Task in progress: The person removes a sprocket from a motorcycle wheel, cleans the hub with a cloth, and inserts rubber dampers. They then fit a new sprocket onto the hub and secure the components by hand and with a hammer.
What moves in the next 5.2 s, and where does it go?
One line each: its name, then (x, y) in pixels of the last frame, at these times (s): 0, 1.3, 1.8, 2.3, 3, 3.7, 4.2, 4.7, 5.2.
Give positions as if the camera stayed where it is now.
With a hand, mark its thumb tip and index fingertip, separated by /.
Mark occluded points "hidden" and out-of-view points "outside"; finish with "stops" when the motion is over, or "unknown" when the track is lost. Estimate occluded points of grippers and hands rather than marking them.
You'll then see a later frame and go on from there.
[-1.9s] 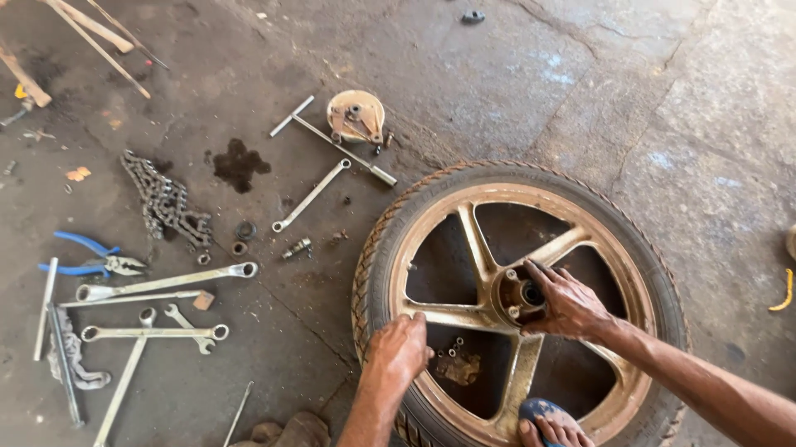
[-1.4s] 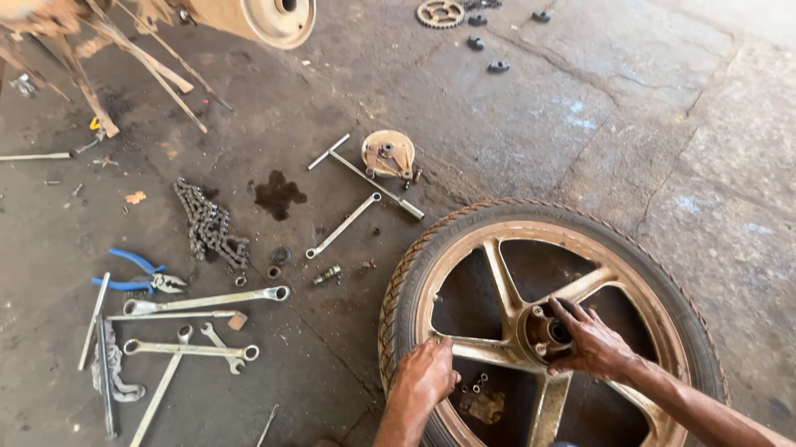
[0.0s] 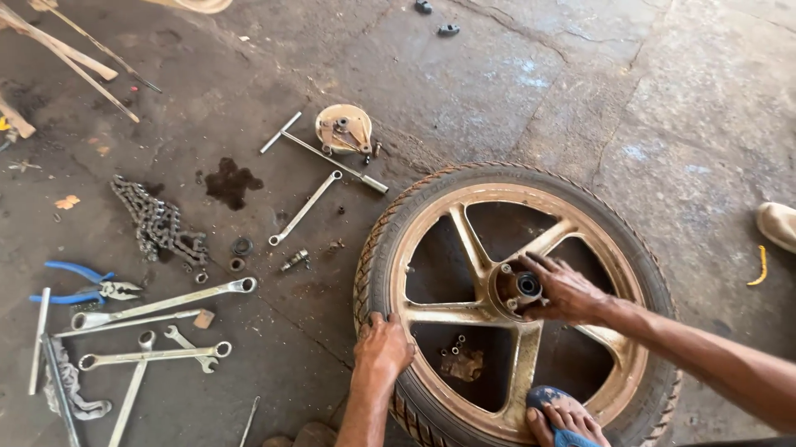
left hand: (408, 351)/(390, 319) (440, 364)/(414, 337) (429, 375)/(401, 332) (442, 361)/(424, 338) (360, 270)/(288, 267) (417, 308)/(385, 282) (444, 351)/(420, 314) (440, 346)/(422, 315) (448, 359)/(424, 324)
right hand: (529, 323)/(523, 254) (488, 320)/(494, 270) (479, 304)/(493, 271) (497, 273)/(512, 264) (491, 272)/(510, 268) (486, 273)/(502, 273) (493, 265)/(510, 257) (488, 266)/(504, 265) (494, 263)/(509, 260)

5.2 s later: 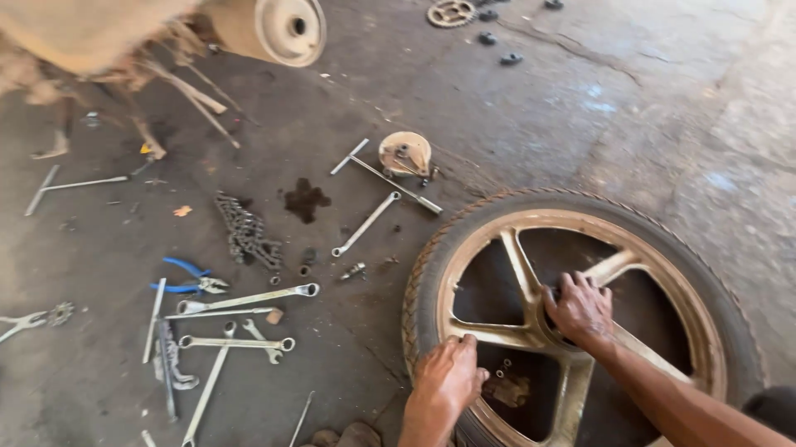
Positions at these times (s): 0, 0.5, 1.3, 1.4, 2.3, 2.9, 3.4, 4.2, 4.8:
brown cloth rag: (346, 437) (346, 437) (346, 437) (346, 437) (379, 442) (517, 431) outside outside outside
left hand: (487, 380)/(466, 343) (457, 346)/(440, 312) (416, 323)/(411, 291) (409, 331)/(406, 299) (373, 394)/(361, 371) (473, 390)/(472, 372) (484, 427)/(468, 391) outside outside
right hand: (546, 290)/(564, 289) (539, 289)/(558, 284) (531, 304)/(548, 290) (532, 303)/(547, 285) (527, 343)/(521, 334) (531, 384)/(501, 353) (523, 425)/(491, 386) (565, 306)/(561, 279) (572, 355)/(546, 287)

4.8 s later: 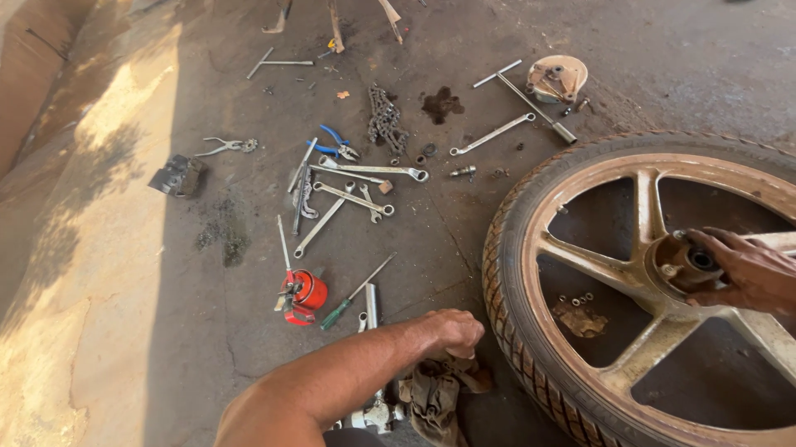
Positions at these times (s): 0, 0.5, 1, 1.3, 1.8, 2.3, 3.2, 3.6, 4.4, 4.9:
right hand: (690, 306)/(688, 231) (692, 308)/(683, 228) (701, 290)/(701, 229) (716, 289)/(721, 237) (731, 286)/(714, 240) (737, 286)/(721, 241) (747, 283)/(730, 238) (746, 281)/(731, 237) stops

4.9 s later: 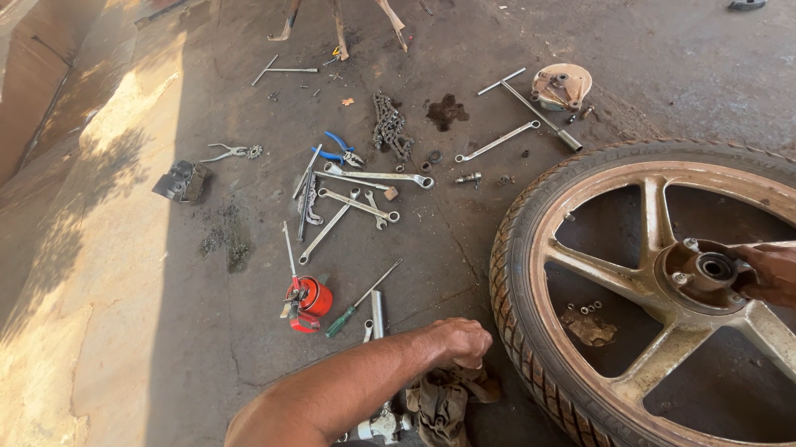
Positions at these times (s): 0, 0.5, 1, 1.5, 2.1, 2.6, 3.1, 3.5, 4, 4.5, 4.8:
brown cloth rag: (444, 401) (443, 402) (469, 380) stops
left hand: (479, 367)/(476, 358) (478, 367)/(478, 357) (552, 301)/(548, 303) (585, 321)/(591, 318) (564, 333)/(566, 327) (583, 287)/(598, 281) (558, 332)/(559, 303) (552, 317)/(569, 310) (563, 292)/(568, 282) (542, 273)/(555, 247) (573, 254)/(566, 223)
right hand: (744, 282)/(726, 240) (740, 278)/(721, 238) (744, 293)/(721, 251) (751, 288)/(725, 244) (719, 280)/(692, 233) (740, 283)/(728, 242) (671, 282)/(664, 224) (656, 304)/(630, 255) (643, 300)/(625, 265) (659, 274)/(645, 243) (684, 282)/(680, 213)

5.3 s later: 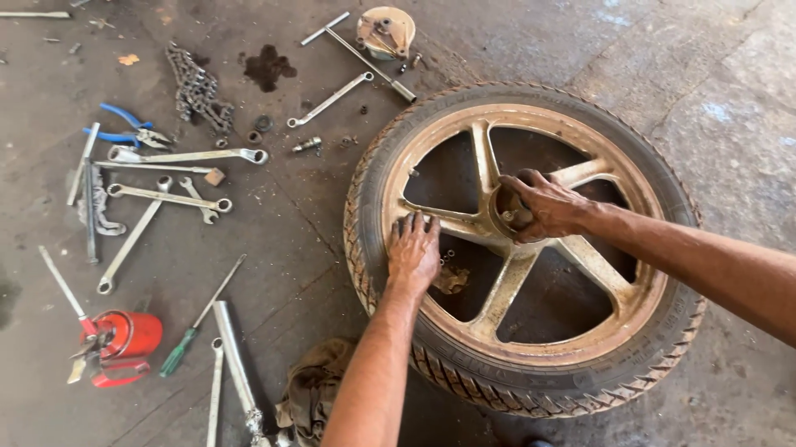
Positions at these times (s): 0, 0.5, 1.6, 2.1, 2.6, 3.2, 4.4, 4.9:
left hand: (426, 240)/(434, 213) (420, 250)/(435, 213) (395, 221)/(390, 196) (353, 134)/(340, 107) (232, 213)/(215, 194) (220, 209)/(215, 178) (242, 205)/(229, 187) (240, 206)/(233, 184)
right hand: (520, 251)/(501, 179) (521, 250)/(496, 183) (536, 164)/(533, 152) (558, 178)/(553, 159) (574, 189)/(567, 172) (571, 190)/(561, 174) (498, 216)/(507, 214) (526, 222)/(520, 183)

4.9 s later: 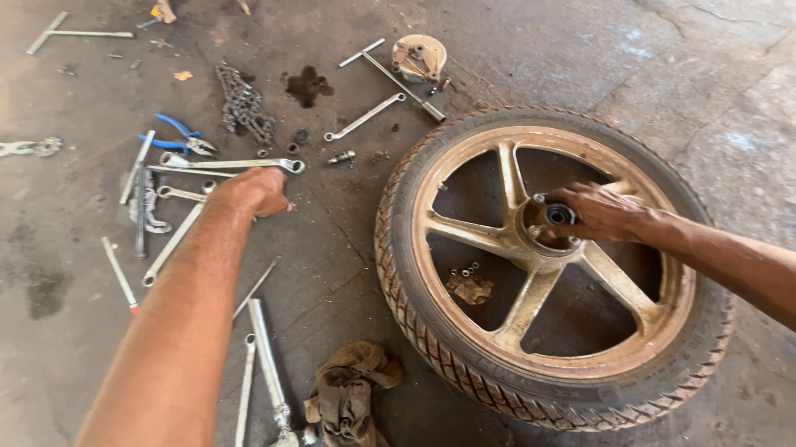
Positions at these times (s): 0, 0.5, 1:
left hand: (285, 209)/(278, 189) (262, 212)/(248, 189) (247, 220)/(228, 201)
right hand: (551, 235)/(544, 198) (578, 235)/(566, 205) (586, 242)/(580, 215)

